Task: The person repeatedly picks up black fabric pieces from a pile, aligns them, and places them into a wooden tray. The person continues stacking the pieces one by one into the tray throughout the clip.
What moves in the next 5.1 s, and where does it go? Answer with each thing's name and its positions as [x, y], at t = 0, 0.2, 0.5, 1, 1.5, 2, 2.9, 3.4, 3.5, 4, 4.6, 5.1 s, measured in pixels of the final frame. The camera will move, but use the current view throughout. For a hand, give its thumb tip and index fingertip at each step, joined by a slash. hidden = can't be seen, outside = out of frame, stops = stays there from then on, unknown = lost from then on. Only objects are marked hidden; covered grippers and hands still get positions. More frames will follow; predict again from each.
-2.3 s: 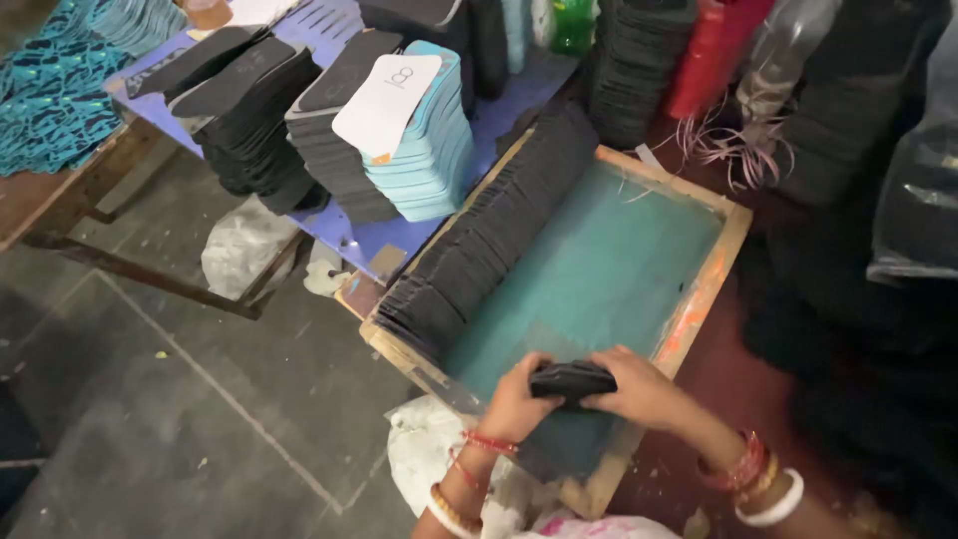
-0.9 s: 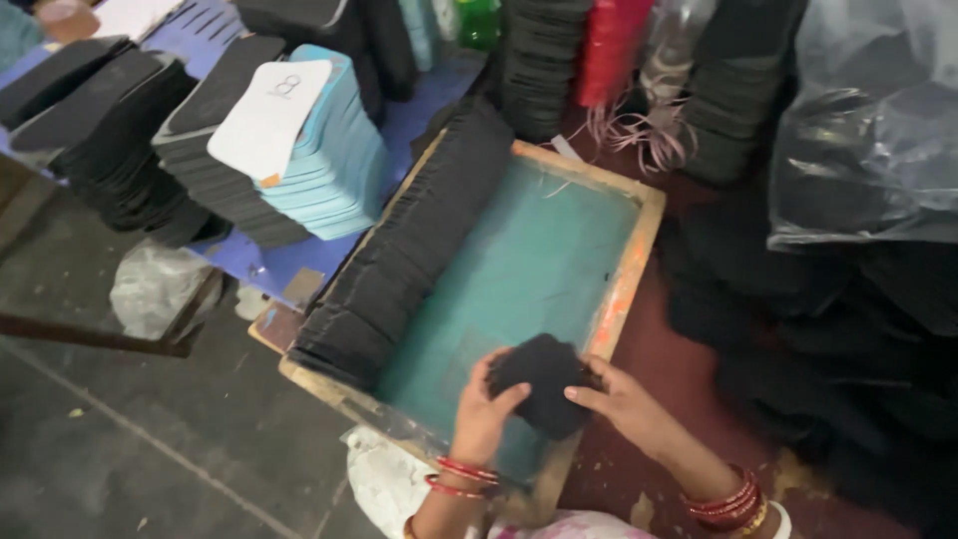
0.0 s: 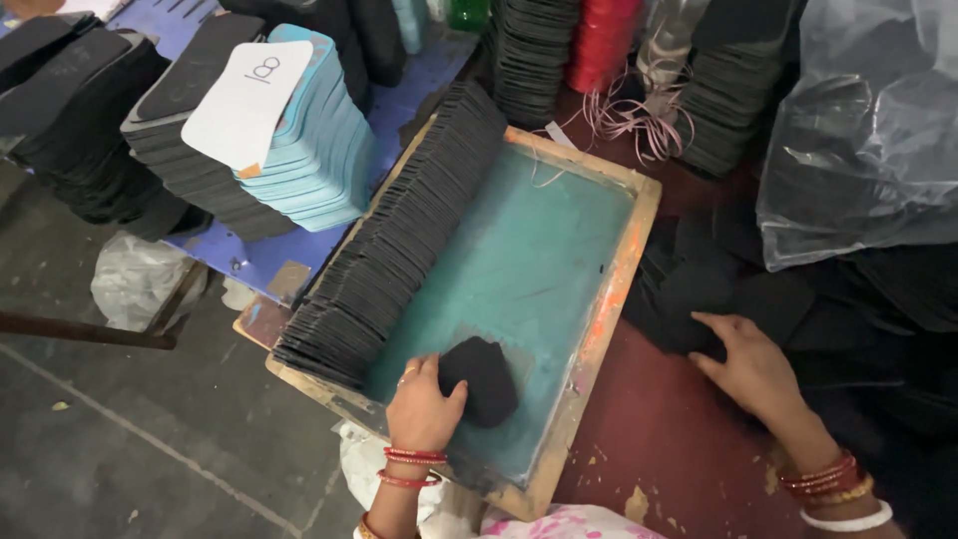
bunch of black fabric pieces: hidden hidden [640, 350] [642, 373] [538, 403] [570, 419] [585, 419] [548, 401] [543, 395] [534, 378] [551, 402] [554, 404]
black hexagonal fabric piece: hidden hidden hidden hidden [645, 368] [684, 398] hidden hidden hidden hidden hidden hidden
bunch of black fabric pieces: hidden hidden hidden hidden hidden hidden hidden [680, 266] [675, 266] [650, 388] [649, 387] [645, 407]
left hand: [462, 383]/[433, 353] [461, 384]/[437, 353] [460, 383]/[436, 350] [511, 392]/[504, 362] [535, 406]/[558, 384] [571, 434]/[587, 390] [609, 460]/[610, 402] [567, 425]/[576, 369] [564, 423]/[574, 369] [551, 399]/[560, 357] [568, 417]/[581, 381] [566, 406]/[583, 384]
right hand: [695, 353]/[701, 308] [681, 329]/[699, 297] [651, 376]/[648, 336] [648, 400]/[666, 351] [653, 389]/[666, 353] [730, 408]/[727, 397] [623, 432]/[635, 392] [685, 260]/[700, 231] [686, 267]/[692, 241] [677, 445]/[657, 414] [634, 428]/[648, 356] [665, 406]/[658, 358]

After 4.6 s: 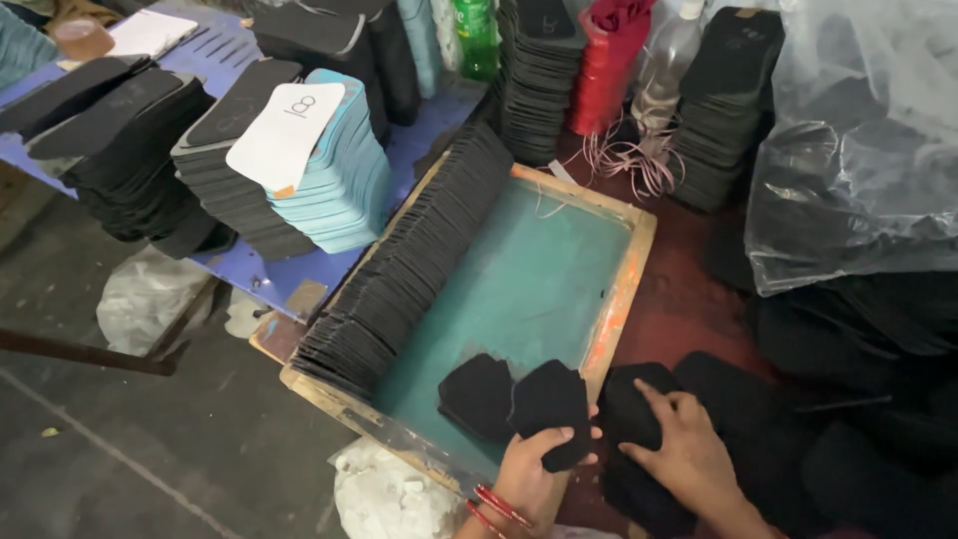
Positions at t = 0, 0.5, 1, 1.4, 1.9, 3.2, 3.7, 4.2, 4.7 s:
bunch of black fabric pieces: [549, 412] [553, 413] [557, 421] [547, 407] [561, 405] [561, 469] [561, 469] [561, 469] hidden
bunch of black fabric pieces: [641, 407] [637, 422] [644, 432] [684, 444] [701, 458] [652, 422] [659, 419] [651, 413] [625, 430]
left hand: [565, 430]/[577, 397] [563, 419]/[579, 400] [570, 434]/[583, 408] [561, 411]/[574, 389] [571, 417]/[584, 385] [420, 272]/[383, 219] [344, 481]/[259, 305] [435, 480]/[379, 336] [569, 423]/[598, 420]
right hand: [627, 448]/[639, 377] [657, 420]/[648, 375] [670, 432]/[663, 382] [713, 440]/[700, 393] [713, 445]/[700, 405] [674, 442]/[687, 394] [677, 437]/[687, 389] [670, 434]/[674, 383] [653, 446]/[659, 375]

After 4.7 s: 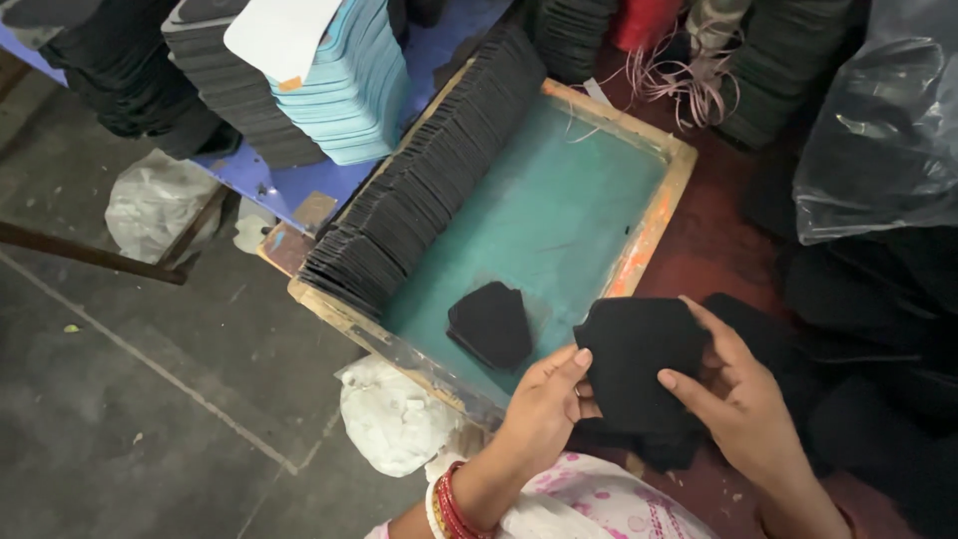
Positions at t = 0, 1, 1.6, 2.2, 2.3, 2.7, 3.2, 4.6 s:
bunch of black fabric pieces: [641, 364] [605, 347] [583, 341] [489, 324] [489, 324] [489, 324] [489, 324] hidden
black hexagonal fabric piece: hidden hidden hidden [593, 395] [593, 395] [610, 392] [602, 353] [474, 303]
left hand: [582, 352]/[612, 352] [562, 345]/[583, 339] [538, 365]/[545, 350] [474, 367]/[470, 352] [493, 363]/[491, 349] [573, 381]/[563, 343] [580, 366]/[592, 357] [624, 430]/[598, 365]
right hand: [667, 381]/[683, 311] [771, 335]/[793, 313] [602, 339]/[603, 298] [587, 377]/[573, 322] [603, 403]/[582, 336] [627, 380]/[609, 339] [666, 364]/[659, 322] [670, 407]/[665, 353]

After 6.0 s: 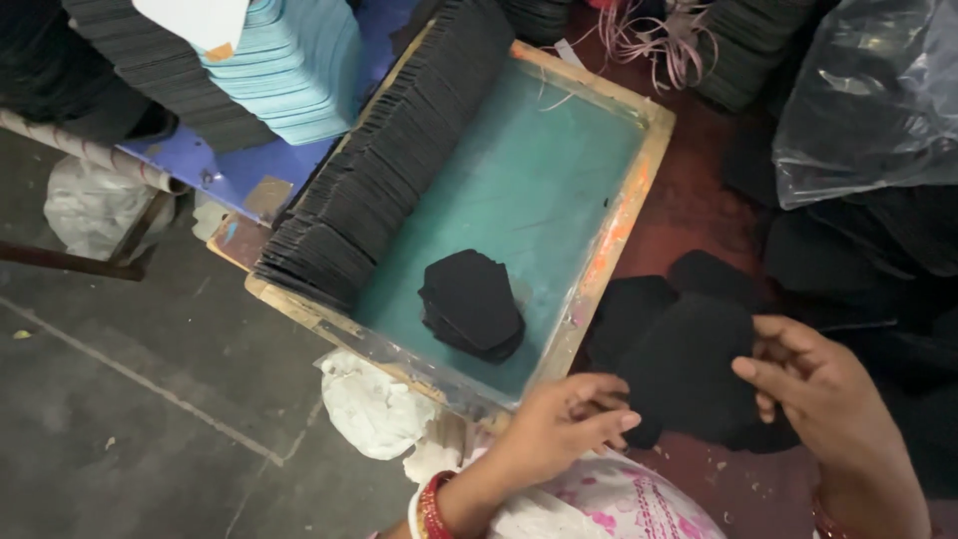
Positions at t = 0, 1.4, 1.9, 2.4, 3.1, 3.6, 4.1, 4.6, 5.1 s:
black hexagonal fabric piece: [692, 368] [479, 284] [479, 292] [479, 292] [479, 292] [479, 292] hidden hidden hidden
bunch of black fabric pieces: [632, 317] [644, 313] [676, 328] [634, 346] [644, 358] [566, 350] [480, 292] stops
black hexagonal fabric piece: hidden hidden hidden [764, 338] [670, 355] hidden hidden hidden hidden
left hand: [620, 414]/[617, 391] [471, 295]/[440, 269] [619, 373]/[629, 349] [585, 352]/[612, 339] [572, 354]/[603, 351] [520, 353]/[524, 338] [428, 331]/[412, 306] [509, 338]/[511, 325] [568, 379]/[575, 347]
right hand: [742, 363]/[740, 331] [657, 311]/[697, 262] [723, 334]/[744, 305] [853, 361]/[844, 352] [762, 388]/[719, 366] [622, 339]/[601, 306] [518, 285]/[523, 224] [657, 368]/[650, 322] [683, 348]/[692, 345]

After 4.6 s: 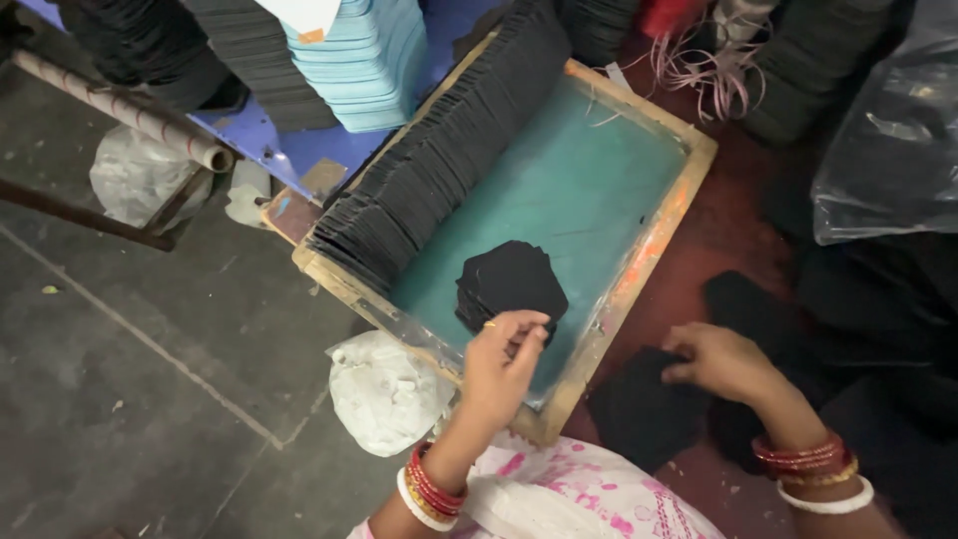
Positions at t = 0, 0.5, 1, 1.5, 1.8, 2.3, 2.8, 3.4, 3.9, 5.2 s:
black hexagonal fabric piece: [653, 397] [661, 376] [640, 355] [525, 283] [512, 280] [511, 281] [511, 281] hidden hidden hidden
bunch of black fabric pieces: hidden hidden hidden [639, 411] [639, 408] [694, 353] [618, 339] [462, 266] [457, 269] [573, 306]
black hexagonal fabric piece: hidden hidden hidden hidden hidden hidden [641, 343] [641, 265] [469, 284] [469, 284]
left hand: [535, 333]/[539, 321] [589, 376]/[598, 348] [595, 376]/[585, 334] [503, 290]/[506, 277] [486, 278]/[458, 253] [573, 337]/[561, 293] [593, 354]/[604, 326] [459, 294]/[459, 286] [426, 310]/[430, 284] [524, 335]/[544, 312]
right hand: [668, 385]/[664, 341] [700, 363]/[708, 362] [665, 365]/[688, 361] [663, 378]/[661, 349] [655, 424]/[644, 341] [701, 355]/[701, 331] [715, 352]/[714, 315] [705, 290]/[712, 261] [561, 276]/[578, 248] [611, 303]/[623, 264]

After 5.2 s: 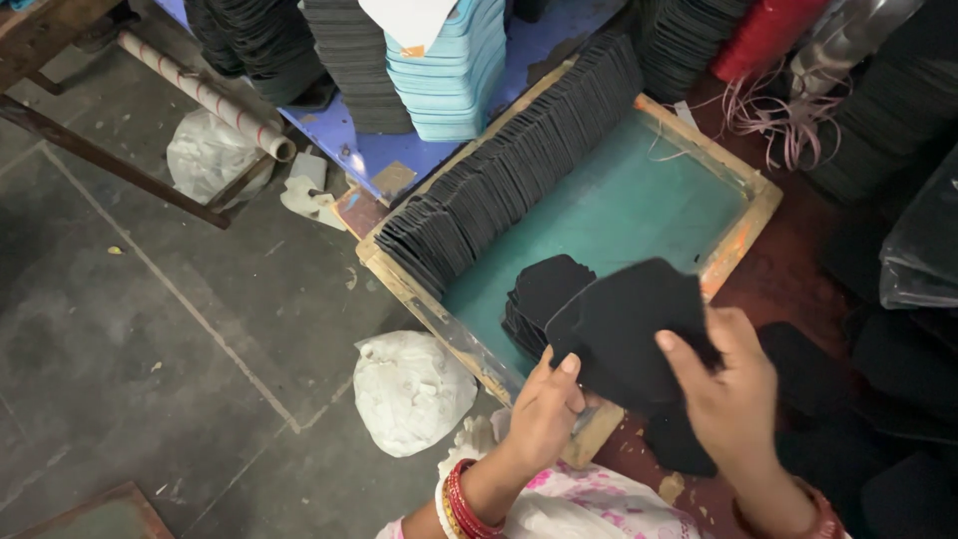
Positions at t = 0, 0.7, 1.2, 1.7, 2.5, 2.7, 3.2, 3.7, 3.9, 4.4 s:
bunch of black fabric pieces: [629, 332] [564, 306] [554, 297] [554, 297] [554, 297] [554, 297] [554, 297] hidden hidden hidden
bunch of black fabric pieces: [677, 442] [681, 427] [721, 342] [677, 348] [698, 340] [667, 337] [590, 330] [558, 306] stops
black hexagonal fabric piece: [798, 367] [798, 367] [798, 367] [798, 367] [798, 367] [798, 367] [798, 367] [798, 367] [792, 359] [709, 371]
left hand: [571, 356]/[591, 336] [548, 309]/[511, 272] [663, 412]/[659, 370] [623, 376]/[640, 379] [605, 355]/[629, 355] [601, 354]/[633, 347] [546, 344]/[573, 337] [482, 339]/[477, 316] [481, 339]/[475, 317] [630, 393]/[646, 393]
right hand: [665, 335]/[681, 298] [685, 423]/[700, 371] [734, 377]/[764, 319] [682, 414]/[706, 369] [790, 366]/[805, 353] [728, 353]/[734, 335] [623, 325]/[623, 303] [676, 304]/[690, 293] [762, 340]/[797, 313] [767, 397]/[741, 366]

